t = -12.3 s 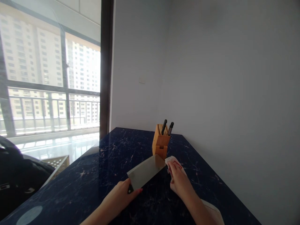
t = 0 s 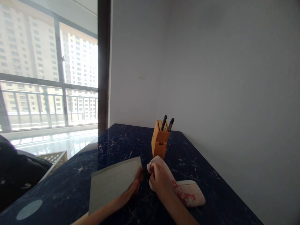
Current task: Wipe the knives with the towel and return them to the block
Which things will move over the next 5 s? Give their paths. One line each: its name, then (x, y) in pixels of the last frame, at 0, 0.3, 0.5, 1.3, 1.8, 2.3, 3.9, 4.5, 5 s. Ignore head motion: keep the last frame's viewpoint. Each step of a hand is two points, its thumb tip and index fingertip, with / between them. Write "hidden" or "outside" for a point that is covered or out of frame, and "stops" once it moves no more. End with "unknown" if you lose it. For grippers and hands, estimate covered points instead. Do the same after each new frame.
black-handled steel cleaver: hidden (120, 180) (119, 178) (140, 149) (130, 162) (124, 157) (126, 160) (128, 164) (129, 165)
white towel with red print: (177, 188) (188, 188) (189, 187) (187, 184) (187, 184) (187, 185) (183, 186) (180, 186) (180, 187)
right hand: (156, 176)/(151, 172) (167, 169)/(161, 168) (165, 166)/(161, 160) (154, 166)/(154, 168) (149, 175)/(150, 175) (157, 166)/(155, 161) (159, 168)/(154, 165) (152, 169)/(149, 167) (156, 167)/(152, 165)

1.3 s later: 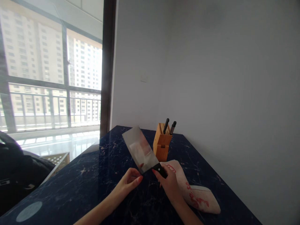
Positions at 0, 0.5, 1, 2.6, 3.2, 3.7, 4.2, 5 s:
black-handled steel cleaver: (142, 152) (132, 164) (126, 159) (128, 162) (130, 167) (131, 167) (131, 167) (133, 171)
white towel with red print: (189, 189) (189, 189) (189, 189) (185, 190) stops
left hand: (141, 177)/(140, 176) (133, 168)/(134, 162) (129, 164)/(128, 160) (137, 177)/(135, 170) (141, 180)/(140, 169) (139, 180)/(141, 174) (140, 182)/(142, 175) (143, 187)/(146, 183)
right hand: (155, 170)/(156, 171) (151, 178)/(152, 178) (159, 169)/(157, 164) (161, 171)/(156, 168) (154, 172)/(150, 170) (157, 170)/(154, 169) (157, 171)/(154, 171) (160, 169)/(156, 168)

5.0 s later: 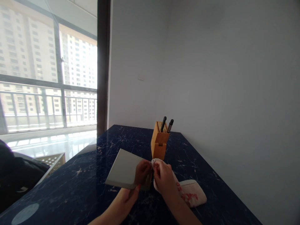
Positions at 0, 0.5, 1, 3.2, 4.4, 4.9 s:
black-handled steel cleaver: (130, 171) (129, 170) (130, 173) (128, 166) (130, 170) (120, 161)
white towel with red print: (181, 189) (180, 189) (181, 188) (188, 191) (184, 191) (181, 187)
left hand: (140, 186)/(143, 181) (140, 185)/(144, 175) (141, 187)/(145, 171) (138, 176)/(137, 173) (142, 183)/(145, 174) (129, 168)/(129, 163)
right hand: (158, 167)/(154, 166) (156, 169)/(153, 167) (156, 168)/(153, 167) (167, 168)/(165, 169) (157, 168)/(153, 166) (151, 180)/(146, 180)

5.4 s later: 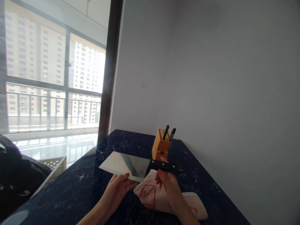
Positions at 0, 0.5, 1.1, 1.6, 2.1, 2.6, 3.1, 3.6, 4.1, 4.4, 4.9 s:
black-handled steel cleaver: (130, 166) (162, 129) (167, 123) (161, 126) stops
white towel with red print: (165, 198) (165, 198) (165, 198) (165, 198) (165, 198) (165, 198) (173, 197) (175, 198) (181, 201) (177, 202) (176, 201)
small black-handled knife: (165, 134) (165, 134) (165, 134) (165, 134) (165, 127) (134, 174) (126, 171) (137, 172) (141, 179) (139, 188) (142, 185)
left hand: (129, 173)/(129, 171) (125, 168)/(134, 169) (127, 168)/(132, 163) (134, 176)/(140, 174) (135, 178)/(141, 184) (132, 172)/(146, 186) (132, 174)/(135, 178) (134, 174)/(139, 186) (137, 180)/(140, 192) (139, 184)/(140, 198) (138, 183)/(138, 198)
right hand: (160, 171)/(159, 163) (179, 118)/(177, 117) (173, 104)/(173, 109) (158, 123)/(163, 124) (168, 119)/(167, 119) (139, 190)/(133, 186) (151, 187)/(145, 174) (149, 189)/(148, 190) (158, 176)/(158, 173) (149, 184)/(146, 182) (151, 183)/(148, 183)

